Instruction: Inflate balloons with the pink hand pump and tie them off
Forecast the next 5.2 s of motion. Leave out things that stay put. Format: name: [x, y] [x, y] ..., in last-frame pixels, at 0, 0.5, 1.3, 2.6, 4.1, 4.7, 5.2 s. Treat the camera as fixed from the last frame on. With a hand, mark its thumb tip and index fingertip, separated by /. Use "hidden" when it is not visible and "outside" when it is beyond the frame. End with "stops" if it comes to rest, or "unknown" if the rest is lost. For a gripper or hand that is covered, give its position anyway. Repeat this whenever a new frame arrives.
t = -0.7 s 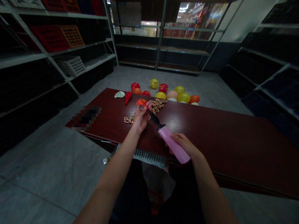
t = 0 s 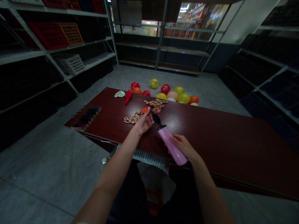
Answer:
pink hand pump: [171, 144] [169, 142] [166, 145] [166, 143] [161, 142] [163, 147] [160, 139]
orange balloon: [145, 110] [142, 110] [125, 109] [130, 105] [132, 109] [122, 104] [128, 103]
left hand: [149, 108]/[155, 109] [148, 106]/[149, 109] [134, 97]/[135, 96] [139, 96]/[139, 98] [140, 102]/[139, 106] [132, 98]/[131, 100] [137, 98]/[137, 103]
right hand: [168, 137]/[163, 137] [164, 136]/[161, 136] [160, 142]/[157, 137] [161, 135]/[158, 140] [156, 133]/[154, 137] [158, 139]/[154, 141] [155, 130]/[152, 135]

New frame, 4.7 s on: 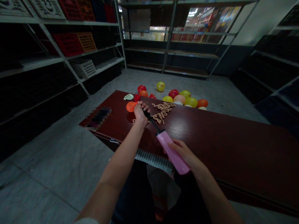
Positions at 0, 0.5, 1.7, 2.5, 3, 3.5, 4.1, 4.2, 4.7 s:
pink hand pump: [171, 151] [168, 142] [175, 112] [171, 112] [173, 114] [172, 114] [169, 113] [169, 114] [175, 114]
orange balloon: [131, 107] [138, 106] [137, 96] [142, 95] [129, 98] [140, 97] [136, 96] stops
left hand: [141, 101]/[140, 104] [146, 102]/[146, 106] [142, 89]/[146, 93] [149, 89]/[152, 94] [136, 92]/[138, 93] [147, 91]/[150, 95] [143, 90]/[145, 94] stops
right hand: [166, 142]/[162, 144] [163, 133]/[160, 138] [178, 117]/[176, 107] [173, 117]/[173, 107] [176, 118]/[175, 109] [173, 120]/[174, 110] [170, 119]/[171, 109] [171, 119]/[171, 109] [176, 120]/[176, 111]

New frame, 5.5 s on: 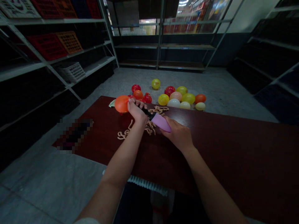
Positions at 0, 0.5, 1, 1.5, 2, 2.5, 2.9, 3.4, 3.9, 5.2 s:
pink hand pump: [161, 123] [166, 123] [167, 124] [165, 123] [164, 123] [166, 124] [165, 124] [163, 124] [168, 125] [163, 124]
orange balloon: [122, 104] [110, 106] [120, 106] [129, 104] [112, 104] [119, 107] [127, 108] [111, 105] [108, 107] [112, 104]
left hand: [130, 98]/[134, 102] [119, 98]/[122, 101] [129, 98]/[133, 103] [136, 95]/[140, 102] [117, 96]/[122, 100] [124, 95]/[129, 101] [135, 97]/[140, 104] [121, 96]/[126, 100] [116, 97]/[122, 101] [119, 95]/[124, 99]
right hand: [162, 128]/[164, 117] [167, 128]/[167, 116] [168, 129]/[169, 118] [163, 129]/[165, 117] [165, 129]/[165, 116] [166, 129]/[167, 118] [164, 130]/[166, 118] [163, 130]/[164, 118] [168, 129]/[168, 118] [163, 129]/[164, 117]

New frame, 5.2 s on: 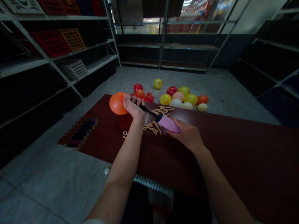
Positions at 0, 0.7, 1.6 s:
left hand: [126, 94]/[131, 98] [130, 95]/[137, 99] [124, 95]/[132, 95]

